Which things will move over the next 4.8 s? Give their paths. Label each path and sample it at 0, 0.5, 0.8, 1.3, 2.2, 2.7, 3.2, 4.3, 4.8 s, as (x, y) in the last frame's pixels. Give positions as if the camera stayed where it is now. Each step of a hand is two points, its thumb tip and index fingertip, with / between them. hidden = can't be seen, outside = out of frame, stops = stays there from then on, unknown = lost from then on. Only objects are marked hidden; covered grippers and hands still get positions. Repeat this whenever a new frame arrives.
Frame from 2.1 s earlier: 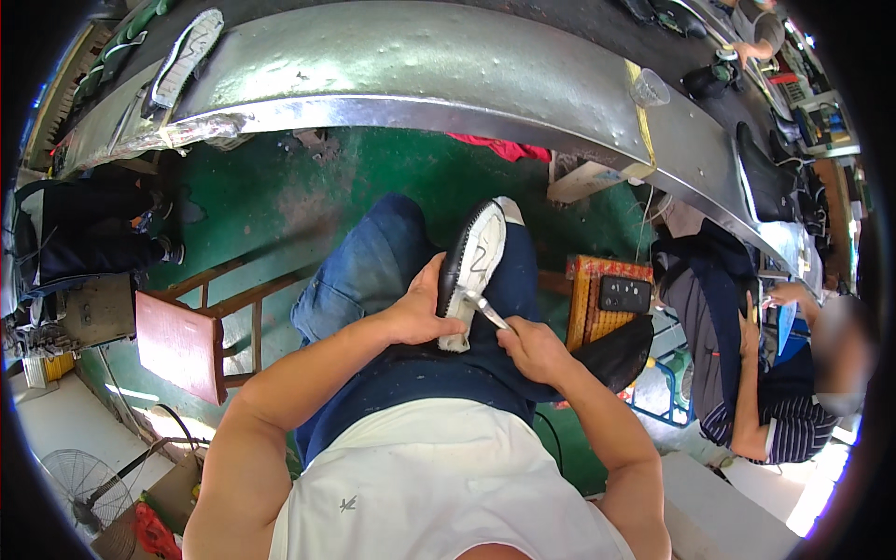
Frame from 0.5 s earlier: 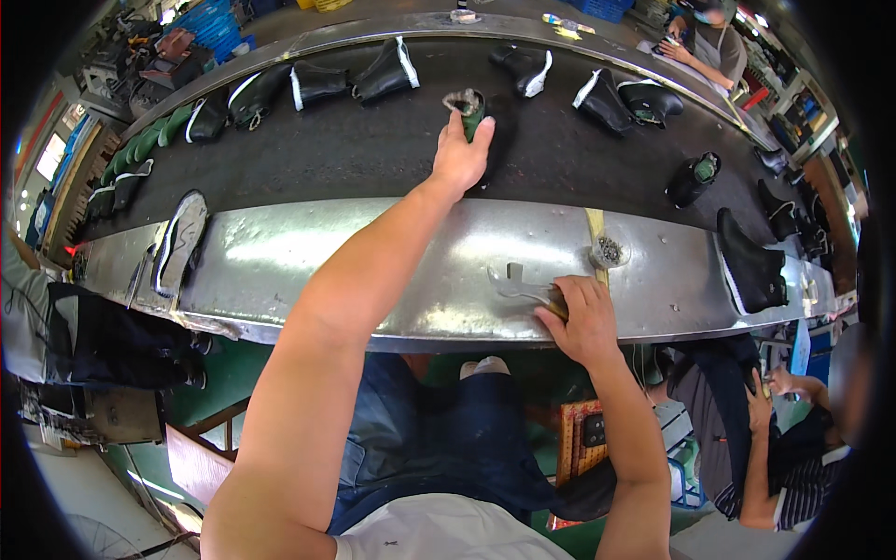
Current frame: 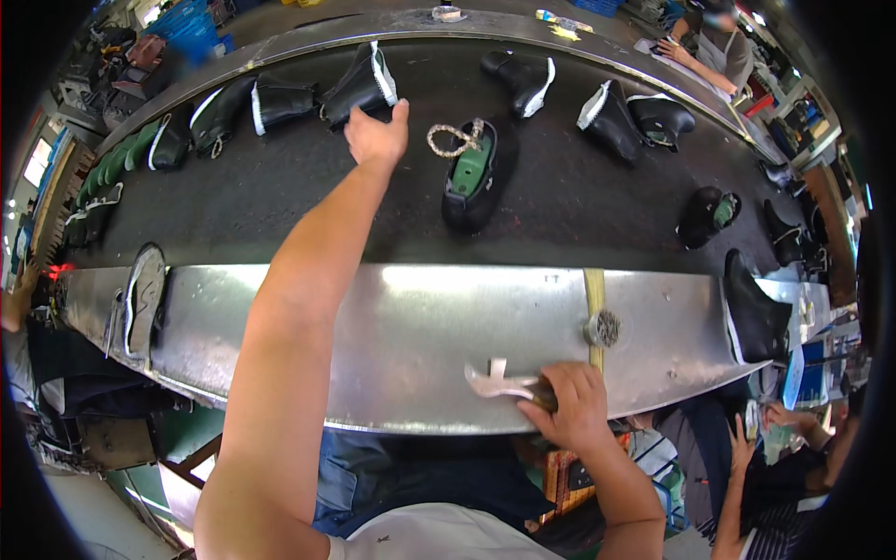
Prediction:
black ankle boot on a green last: (361, 88) (362, 89) (296, 212) (249, 311) (336, 524) (332, 520) (337, 524) (376, 507) (406, 511)
metal lasting pliers: (512, 385) (501, 398) (500, 375) (485, 428) (390, 519) (375, 508) (383, 503) (429, 502) (448, 525)
left hand: (403, 104)/(351, 109) (360, 108)/(320, 97) (258, 236)/(250, 220) (254, 367)/(194, 333) (342, 500)/(328, 463) (330, 496)/(320, 464) (336, 502)/(326, 477) (358, 511)/(354, 484) (393, 519)/(405, 486)
right hand: (522, 404)/(545, 373) (515, 416)/(538, 379) (514, 397)/(536, 365) (488, 450)/(514, 430) (397, 546)/(399, 532) (387, 536)/(384, 529) (392, 519)/(393, 507) (407, 515)/(415, 502) (457, 551)/(458, 533)

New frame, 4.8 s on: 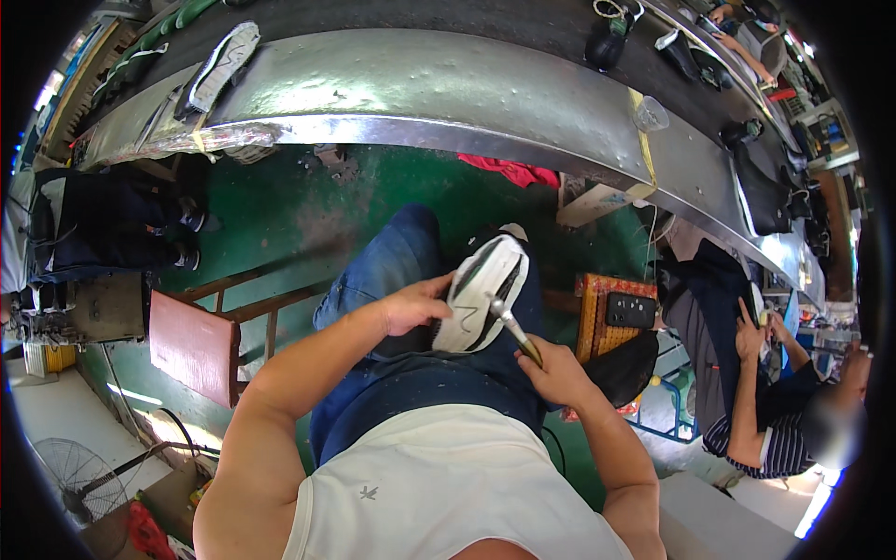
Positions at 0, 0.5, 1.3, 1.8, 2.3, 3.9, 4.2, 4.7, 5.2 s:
black ankle boot on a green last: (480, 291) (474, 285) (479, 287) (461, 267) (426, 77) (416, 82) (435, 90) (423, 83) (475, 235)
metal lasting pliers: (514, 328) (490, 303) (490, 314) (550, 299) (530, 300) (501, 138) (512, 188) (540, 245) (584, 234)
left hand: (454, 315)/(468, 284) (465, 331)/(448, 279) (466, 334)/(445, 279) (441, 296)/(438, 247) (434, 50)/(393, 24) (441, 36)/(397, 11) (463, 47)/(429, 19) (442, 36)/(410, 7) (431, 238)/(369, 186)
right hand: (522, 363)/(522, 343) (530, 316)/(516, 288) (521, 330)/(517, 318) (547, 334)/(539, 325) (530, 330)/(524, 325) (537, 177)/(539, 171) (526, 238)/(526, 219) (527, 291)/(526, 270) (487, 327)/(541, 242)

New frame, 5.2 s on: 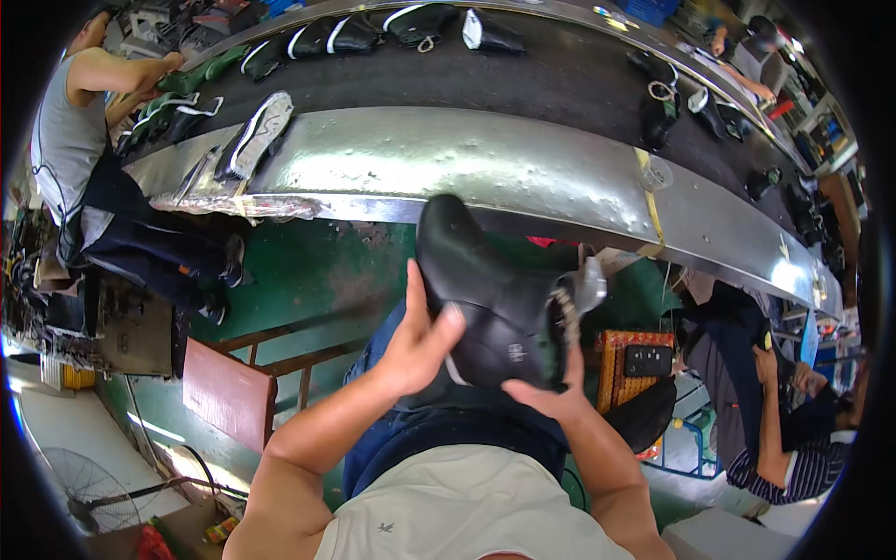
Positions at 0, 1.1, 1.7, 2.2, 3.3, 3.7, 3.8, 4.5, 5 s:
black ankle boot on a green last: (490, 305) (499, 351) (501, 353) (492, 355) (492, 352) (490, 352) (490, 354) (496, 325) (509, 349)
metal lasting pliers: (585, 297) (531, 375) (519, 371) (508, 369) (516, 312) (504, 336) (499, 358) (568, 374) (547, 384)
left hand: (452, 310)/(398, 263) (491, 373)/(473, 341) (493, 395)/(468, 342) (449, 341)/(473, 346) (487, 359)/(489, 325) (471, 363)/(453, 335) (471, 372)/(451, 347) (502, 340)/(495, 263) (488, 361)/(490, 337)
right hand: (502, 384)/(548, 308) (544, 403)/(538, 384) (544, 394)/(536, 362) (522, 391)/(527, 382) (525, 332)/(528, 336) (516, 356)/(524, 362) (511, 375)/(524, 375) (563, 389)/(557, 390) (557, 418)/(554, 401)

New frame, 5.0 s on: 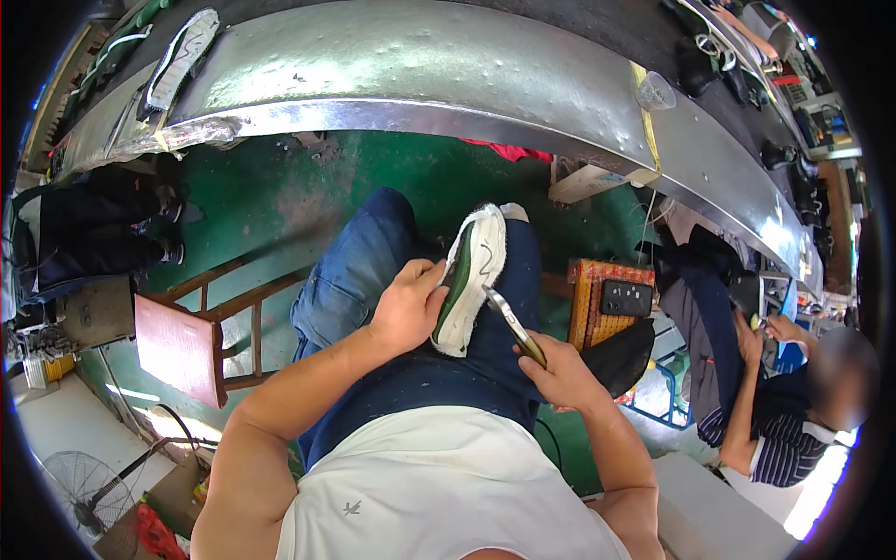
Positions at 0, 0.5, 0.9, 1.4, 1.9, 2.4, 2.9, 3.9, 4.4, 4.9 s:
metal lasting pliers: (512, 322) (499, 309) (502, 289) (504, 302) (511, 306) (515, 318) (507, 288) (483, 330) (505, 347) (508, 315)
left hand: (442, 294)/(444, 265) (456, 305)/(457, 300) (439, 268)/(439, 253) (458, 308)/(440, 249) (471, 316)/(451, 242) (481, 310)/(460, 244) (481, 294)/(446, 244) (471, 286)/(445, 249) (462, 323)/(434, 262) (467, 320)/(445, 250)
right hand: (523, 364)/(520, 342) (523, 340)/(524, 306) (524, 321)/(560, 315) (530, 300)/(518, 283) (530, 305)/(524, 286) (528, 329)/(528, 319) (519, 311)/(522, 300) (502, 352)/(508, 338) (520, 376)/(517, 379) (518, 347)/(526, 340)

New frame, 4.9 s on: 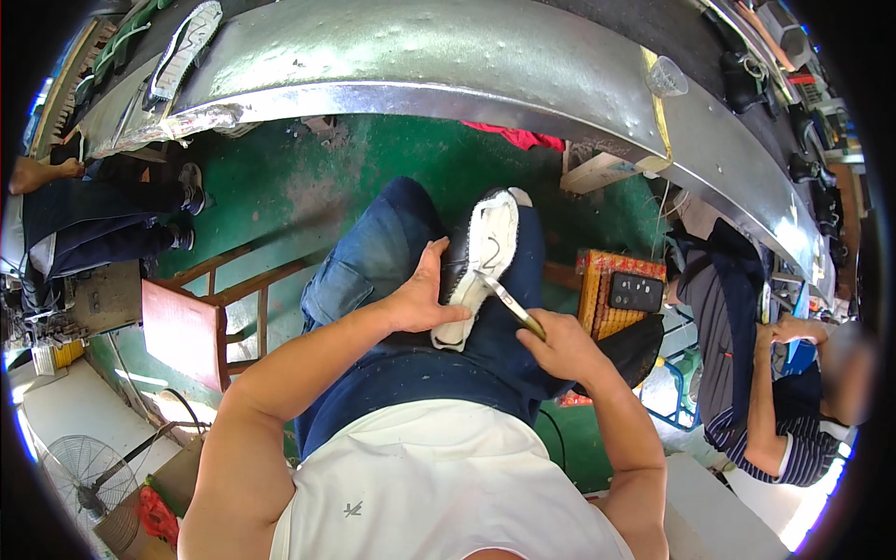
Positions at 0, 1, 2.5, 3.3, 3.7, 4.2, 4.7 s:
black ankle boot on a green last: (475, 267) (485, 267) (480, 275) (475, 279) (478, 277) (479, 275) (485, 284)
metal lasting pliers: (510, 302) (519, 255) (518, 296) (530, 234) (532, 232) (525, 277) (519, 307)
left hand: (467, 307)/(448, 235) (493, 288)/(464, 226) (486, 264)/(502, 231) (486, 266)/(504, 244) (489, 266)/(506, 248) (486, 261)/(483, 214) (495, 279)/(517, 259)
right hand: (519, 336)/(528, 329) (565, 286)/(557, 248) (510, 315)/(497, 322) (531, 261)/(530, 280) (534, 260)/(535, 275) (532, 309)/(542, 278) (536, 316)/(503, 336)

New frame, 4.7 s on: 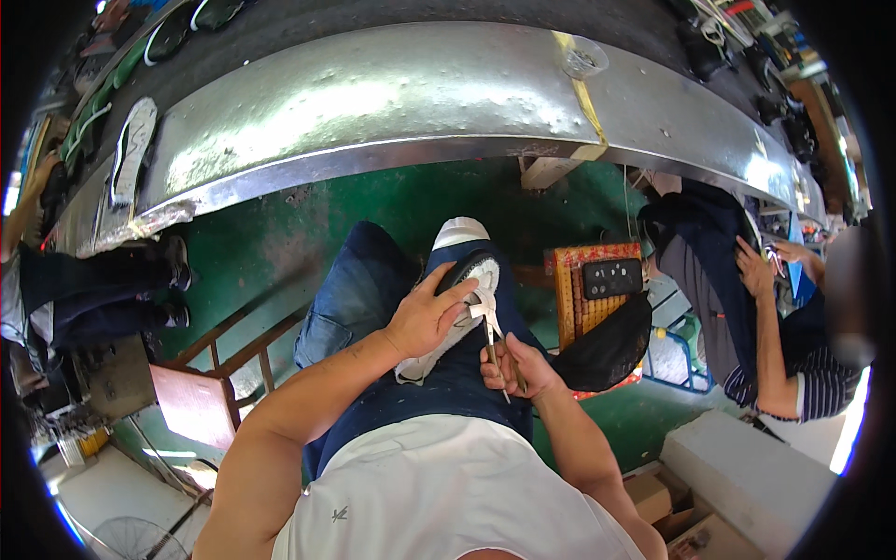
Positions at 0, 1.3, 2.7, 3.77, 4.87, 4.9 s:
black ankle boot on a green last: (449, 314) (441, 307) (436, 301) (421, 297) (440, 300) (440, 300)
metal lasting pliers: (491, 325) (480, 265) (486, 303) (489, 324) (446, 341) (447, 338)
left hand: (458, 306)/(475, 283) (448, 293)/(461, 273) (448, 290)/(428, 247) (407, 242)/(421, 258) (423, 338)/(408, 285) (424, 338)/(411, 285)
right hand: (509, 330)/(482, 356) (487, 284)/(493, 292) (501, 330)/(509, 305) (495, 362)/(500, 355) (458, 363)/(465, 345) (456, 363)/(464, 348)

